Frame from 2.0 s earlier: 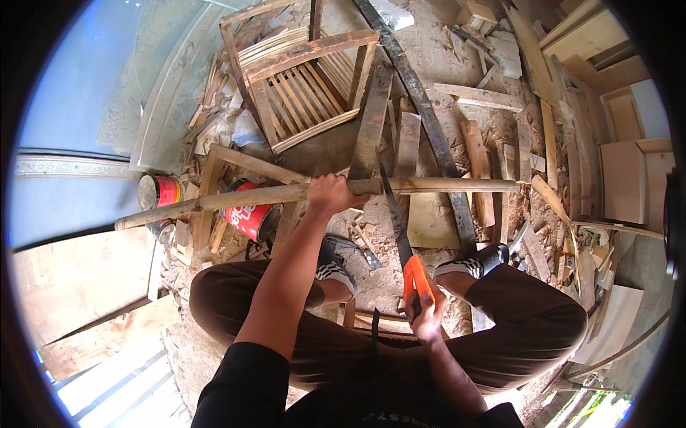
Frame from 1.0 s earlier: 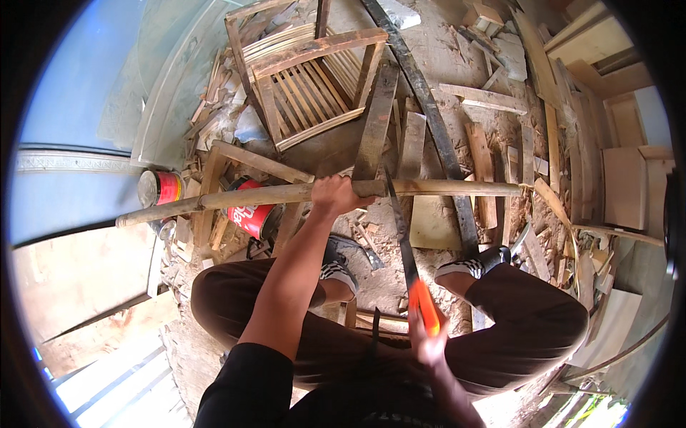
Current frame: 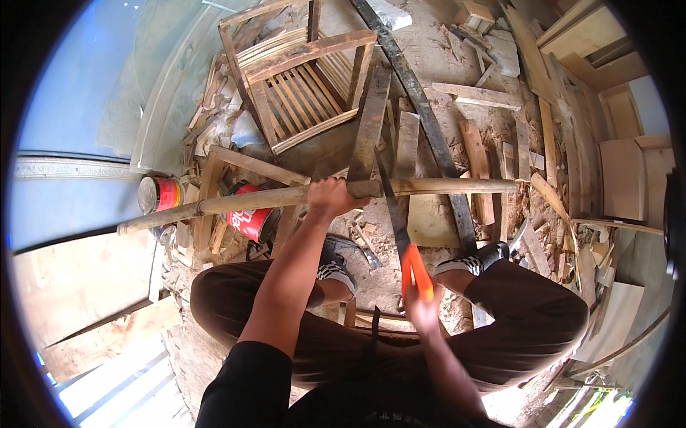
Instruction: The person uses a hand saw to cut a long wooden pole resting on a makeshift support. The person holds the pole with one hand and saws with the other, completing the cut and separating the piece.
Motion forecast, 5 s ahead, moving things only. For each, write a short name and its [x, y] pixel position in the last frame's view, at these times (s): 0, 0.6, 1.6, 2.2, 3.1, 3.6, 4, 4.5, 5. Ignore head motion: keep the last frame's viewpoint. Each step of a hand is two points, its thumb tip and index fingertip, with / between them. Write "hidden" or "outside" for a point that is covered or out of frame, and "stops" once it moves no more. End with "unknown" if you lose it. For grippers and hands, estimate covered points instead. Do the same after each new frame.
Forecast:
hand saw with orange handle: [402, 235] [396, 224] [412, 259] [407, 263] [400, 236] [396, 218] [397, 225] [397, 214] [397, 227]
right hand: [408, 287]/[410, 273] [401, 272]/[401, 256] [419, 309]/[416, 308] [414, 314]/[414, 289] [402, 289]/[403, 265] [398, 278]/[398, 259] [402, 276]/[401, 266] [402, 270]/[401, 263] [400, 278]/[400, 260]

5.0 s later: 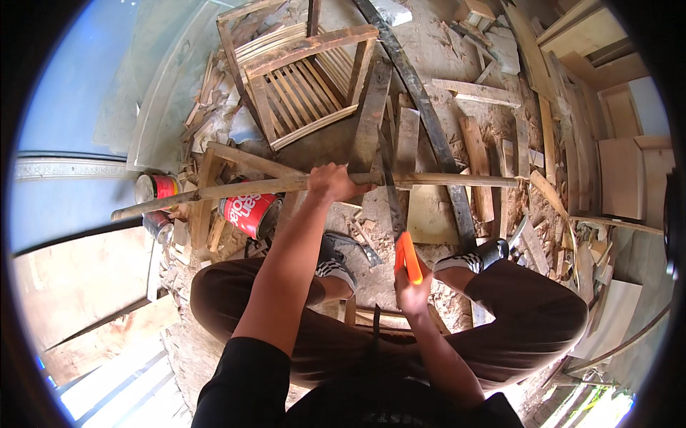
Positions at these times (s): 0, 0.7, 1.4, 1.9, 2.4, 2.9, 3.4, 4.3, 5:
hand saw with orange handle: [399, 223] [409, 269] [400, 221] [407, 208] [408, 244] [405, 236] [405, 223] [407, 234] [404, 253]
right hand: [402, 274]/[402, 256] [411, 309]/[412, 292] [402, 271]/[401, 264] [411, 264]/[410, 245] [416, 295]/[416, 270] [411, 285]/[408, 277] [411, 277]/[408, 274] [411, 282]/[410, 275] [409, 299]/[409, 288]

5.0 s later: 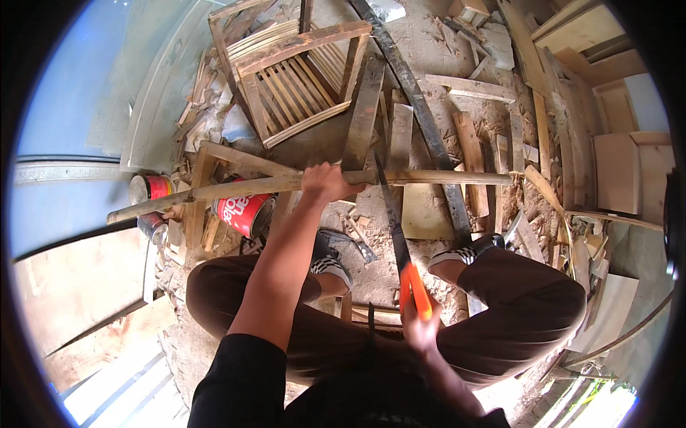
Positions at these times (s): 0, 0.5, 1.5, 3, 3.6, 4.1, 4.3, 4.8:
hand saw with orange handle: [401, 250] [407, 201] [407, 251] [405, 249] [396, 215] [398, 223] [410, 282] [409, 272]
right hand: [406, 296]/[406, 285] [411, 255]/[412, 233] [433, 301]/[414, 282] [418, 290]/[413, 278] [402, 261]/[406, 260] [420, 267]/[410, 278] [432, 324]/[420, 304] [426, 316]/[419, 296]

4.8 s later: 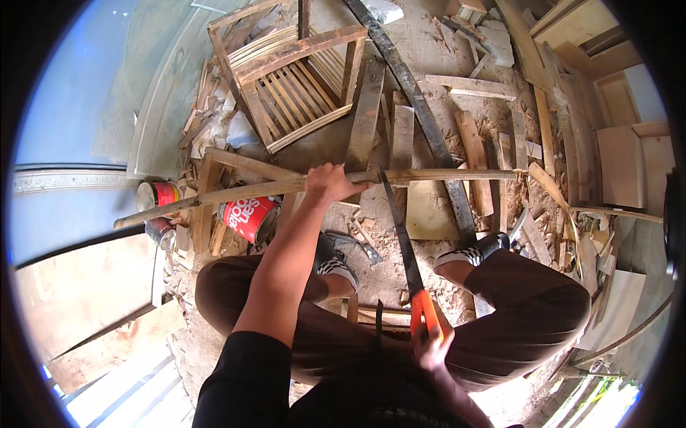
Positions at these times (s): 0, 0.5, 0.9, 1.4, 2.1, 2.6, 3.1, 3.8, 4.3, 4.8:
hand saw with orange handle: [413, 273] [407, 269] [411, 273] [409, 271] [417, 270] [421, 247] [407, 250] [405, 237] [398, 221] [410, 279]
left hand: [373, 191]/[341, 175] [372, 190]/[341, 174] [372, 190]/[343, 175] [372, 192]/[342, 176] [371, 186]/[337, 174] [370, 198]/[340, 181] [368, 199]/[341, 183] [370, 205]/[342, 194] [369, 201]/[342, 185] [369, 195]/[340, 179]
right hand: [430, 316]/[423, 296] [428, 307]/[419, 289] [432, 312]/[422, 294] [430, 309]/[422, 291] [440, 316]/[424, 312] [424, 300]/[432, 274] [417, 301]/[418, 277] [415, 288]/[411, 277] [405, 274]/[405, 253] [421, 327]/[418, 318]

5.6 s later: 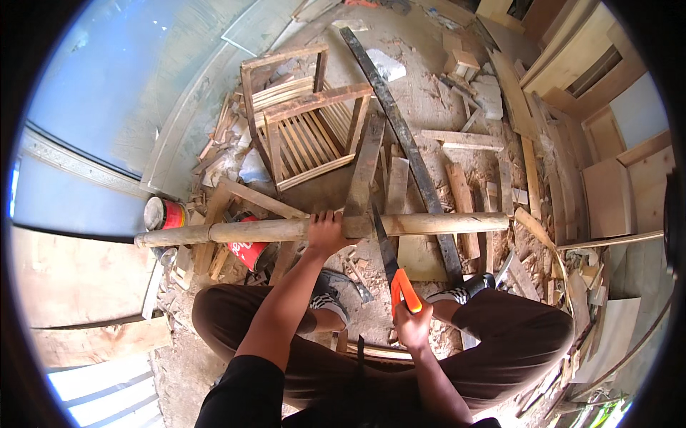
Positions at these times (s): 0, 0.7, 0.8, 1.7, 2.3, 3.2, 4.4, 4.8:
long split bamboo pole: [304, 229] [285, 207] [285, 202] [287, 206] [296, 196] [293, 205] [315, 199] [347, 195]
hand saw with orange handle: [391, 264] [397, 272] [407, 274] [429, 233] [493, 162] [597, 155] [462, 146] [489, 155]
left hand: [359, 243]/[338, 216] [325, 218]/[318, 176] [330, 214]/[319, 171] [346, 191]/[333, 162] [334, 186]/[331, 170] [330, 201]/[331, 156] [365, 138]/[342, 165] [400, 145]/[374, 170]
right hand: [400, 305]/[397, 295] [405, 324]/[412, 289] [411, 328]/[421, 289] [460, 303]/[467, 236] [520, 246]/[527, 184] [596, 203]/[623, 183] [518, 107]/[479, 108] [538, 120]/[502, 123]

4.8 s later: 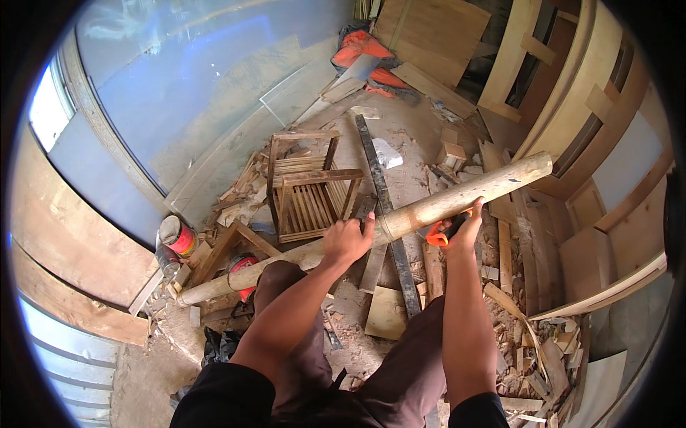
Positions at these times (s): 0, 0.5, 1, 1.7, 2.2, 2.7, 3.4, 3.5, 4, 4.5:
long split bamboo pole: [330, 247] [333, 246] [329, 247] [305, 264] [302, 281] [301, 284] [301, 276] [303, 275] [303, 276] [302, 286]
hand saw with orange handle: [443, 228] [446, 229] [446, 228] [493, 281] [469, 294] [373, 321] [372, 324] [376, 328] [377, 320] [378, 340]
left hand: [374, 216]/[355, 234] [385, 223]/[361, 232] [367, 252]/[368, 213] [344, 268]/[346, 241] [339, 292]/[343, 271] [347, 296]/[341, 277] [353, 289]/[339, 275] [351, 289]/[338, 275] [349, 281]/[334, 277] [350, 281]/[337, 278]
right hand: [485, 198]/[456, 203] [486, 197]/[461, 203] [484, 195]/[463, 200] [519, 261]/[517, 265] [483, 315]/[473, 329] [380, 341]/[376, 337] [379, 348]/[376, 343] [383, 351]/[378, 348] [386, 343]/[382, 337] [390, 364]/[386, 360]

